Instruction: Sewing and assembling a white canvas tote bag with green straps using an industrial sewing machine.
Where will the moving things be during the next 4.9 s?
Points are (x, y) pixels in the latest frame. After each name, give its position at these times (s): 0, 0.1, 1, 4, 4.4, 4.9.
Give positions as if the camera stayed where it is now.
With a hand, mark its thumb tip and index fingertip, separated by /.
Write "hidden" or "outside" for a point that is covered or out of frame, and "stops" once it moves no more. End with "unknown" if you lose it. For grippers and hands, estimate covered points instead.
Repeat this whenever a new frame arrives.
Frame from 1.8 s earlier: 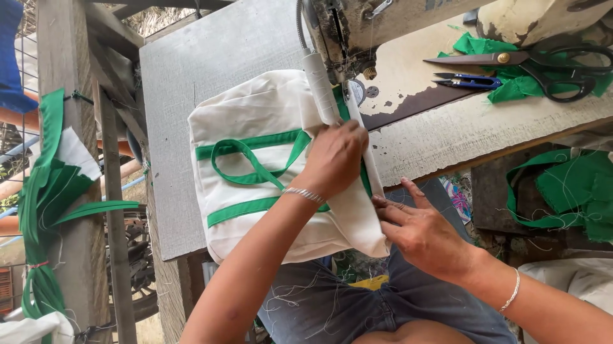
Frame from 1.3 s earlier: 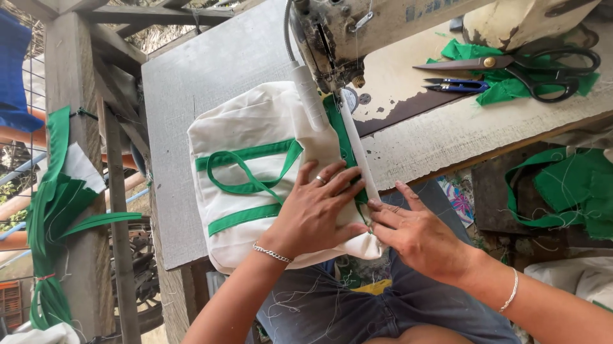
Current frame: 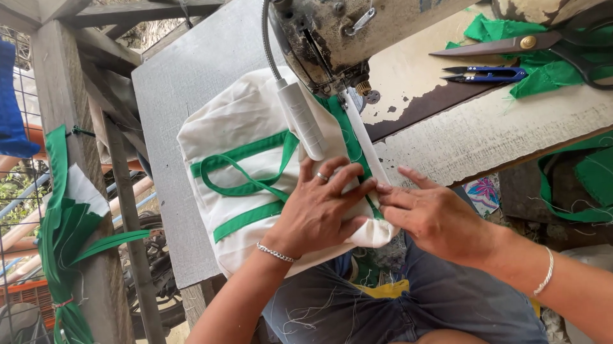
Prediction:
white canvas tote bag with green straps: (276, 170) (272, 161) (250, 126) (237, 166) (229, 203) (236, 204)
left hand: (370, 217)/(370, 182) (363, 205)/(368, 169) (340, 162)/(348, 133) (272, 244)/(280, 211) (293, 297)/(298, 276) (157, 224)/(168, 208)
right hand: (395, 212)/(385, 213) (385, 200)/(381, 202) (359, 163)/(359, 157) unknown

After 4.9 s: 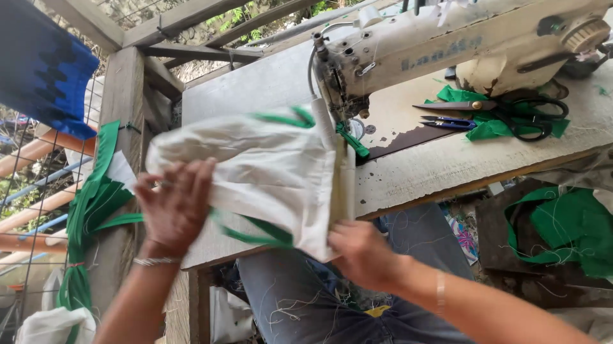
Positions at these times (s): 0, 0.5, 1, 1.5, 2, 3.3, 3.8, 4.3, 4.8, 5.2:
white canvas tote bag with green straps: (263, 177) (283, 197) (281, 193) (281, 197) stops
left hand: (198, 186)/(215, 170) (304, 220)/(309, 194) (329, 175)/(334, 175) (344, 194)/(348, 181) (348, 209)/(350, 201) (353, 165)/(337, 159) (356, 168)/(342, 166) (356, 171)/(341, 168) (358, 176)/(349, 175) (367, 216)/(353, 181)
right hand: (324, 249)/(328, 252) (336, 266)/(334, 268) (370, 181)/(373, 176) (363, 180)/(364, 165) (362, 176)/(367, 165) (341, 229)/(338, 233) (346, 237)/(347, 240) (340, 239)/(336, 246) (348, 241)/(355, 254) (366, 182)/(351, 178)

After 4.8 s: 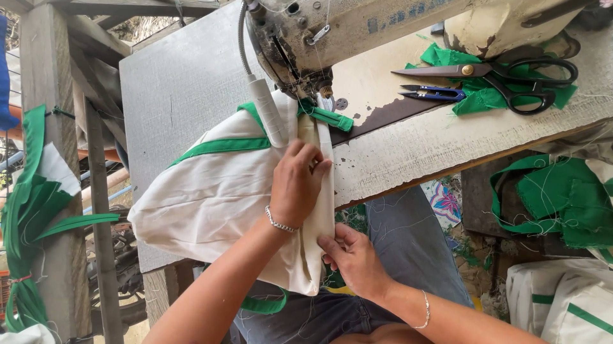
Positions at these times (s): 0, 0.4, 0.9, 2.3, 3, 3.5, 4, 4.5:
white canvas tote bag with green straps: (244, 193) (242, 196) (239, 198) (247, 197) (252, 197) (238, 165) (235, 150) (233, 139)
left hand: (328, 163)/(318, 164) (340, 209)/(322, 170) (323, 203)/(329, 195) (325, 176)/(319, 143) (321, 196)/(326, 163) (314, 171)/(316, 139) (306, 156)/(313, 127) (292, 150)/(293, 126)
right hand: (320, 238)/(328, 252) (337, 171)/(320, 167) (333, 168)/(320, 167) (334, 169)/(330, 164) (335, 175)/(328, 163) (325, 142)/(318, 135) (327, 135)/(325, 129) (327, 127)/(324, 120)

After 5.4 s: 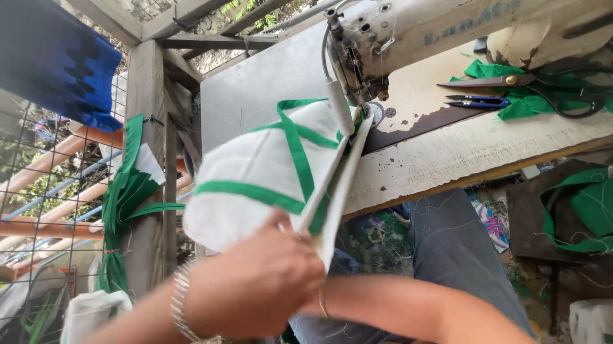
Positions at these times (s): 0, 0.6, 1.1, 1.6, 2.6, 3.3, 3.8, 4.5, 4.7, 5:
white canvas tote bag with green straps: (278, 177) (308, 205) (303, 207) (310, 209) (309, 197) (309, 205) (306, 203) (317, 198) stops
left hand: (283, 285)/(286, 294) (413, 243)/(415, 222) (353, 173)/(357, 166) (374, 178)/(389, 160) (388, 255)/(381, 248) (378, 311)/(377, 306) (371, 329)/(368, 307) (350, 215)/(350, 197) (347, 198)/(343, 196) (387, 229)/(391, 218)
right hand: (341, 277)/(343, 246) (403, 215)/(393, 222) (386, 219)/(396, 209) (401, 220)/(395, 190) (406, 250)/(389, 243) (391, 263)/(399, 257) (381, 265)/(392, 262) (406, 272)/(395, 267) (406, 270)/(390, 268) (409, 273)/(398, 269)

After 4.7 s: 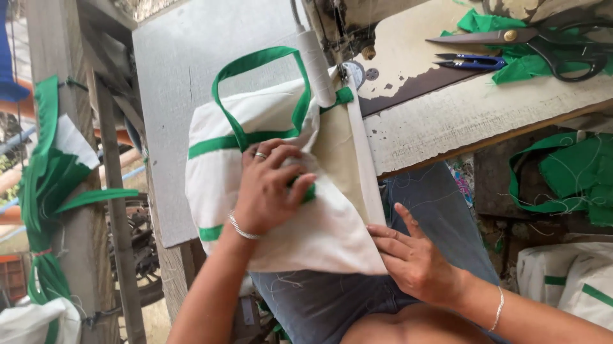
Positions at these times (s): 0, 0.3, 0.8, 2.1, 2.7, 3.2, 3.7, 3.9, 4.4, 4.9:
white canvas tote bag with green straps: (285, 174) (286, 176) (289, 176) (290, 179) (305, 177) (295, 163) (293, 166) (298, 166) (300, 166) (295, 168)
left hand: (319, 178)/(314, 175) (365, 210)/(368, 196) (359, 180)/(366, 150) (341, 145)/(353, 120) (352, 144)/(357, 121) (341, 133)/(350, 110) (339, 134)/(347, 110) (296, 134)/(302, 143) (276, 141)/(283, 135) (279, 151)/(273, 136)
right hand: (384, 253)/(367, 251) (388, 257)/(376, 252) (387, 249)/(371, 243) (387, 252)/(376, 245) (404, 248)/(389, 236) (387, 233)/(374, 224) (387, 230)/(375, 218) (387, 228)/(376, 218) (388, 227)/(375, 219) (379, 224)/(370, 220)

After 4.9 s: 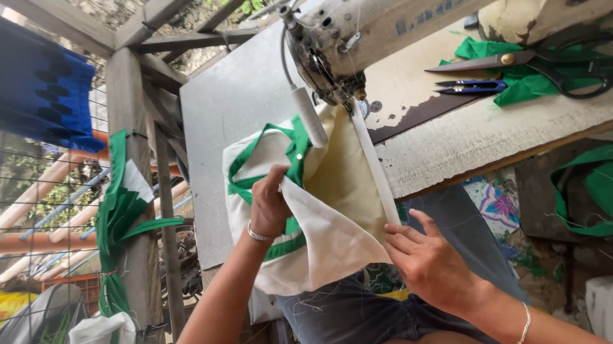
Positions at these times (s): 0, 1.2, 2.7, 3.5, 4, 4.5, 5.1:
white canvas tote bag with green straps: (308, 199) (296, 203) (294, 196) (294, 197) (299, 196) stops
left hand: (295, 184)/(288, 171) (362, 162)/(349, 138) (362, 168)/(355, 139) (317, 115)/(320, 114) unknown
right hand: (390, 251)/(382, 246) (388, 251)/(384, 252) (535, 94)/(532, 91) (370, 177)/(357, 154) (371, 179)/(357, 156) (374, 180)/(355, 152) (368, 177)/(358, 162)

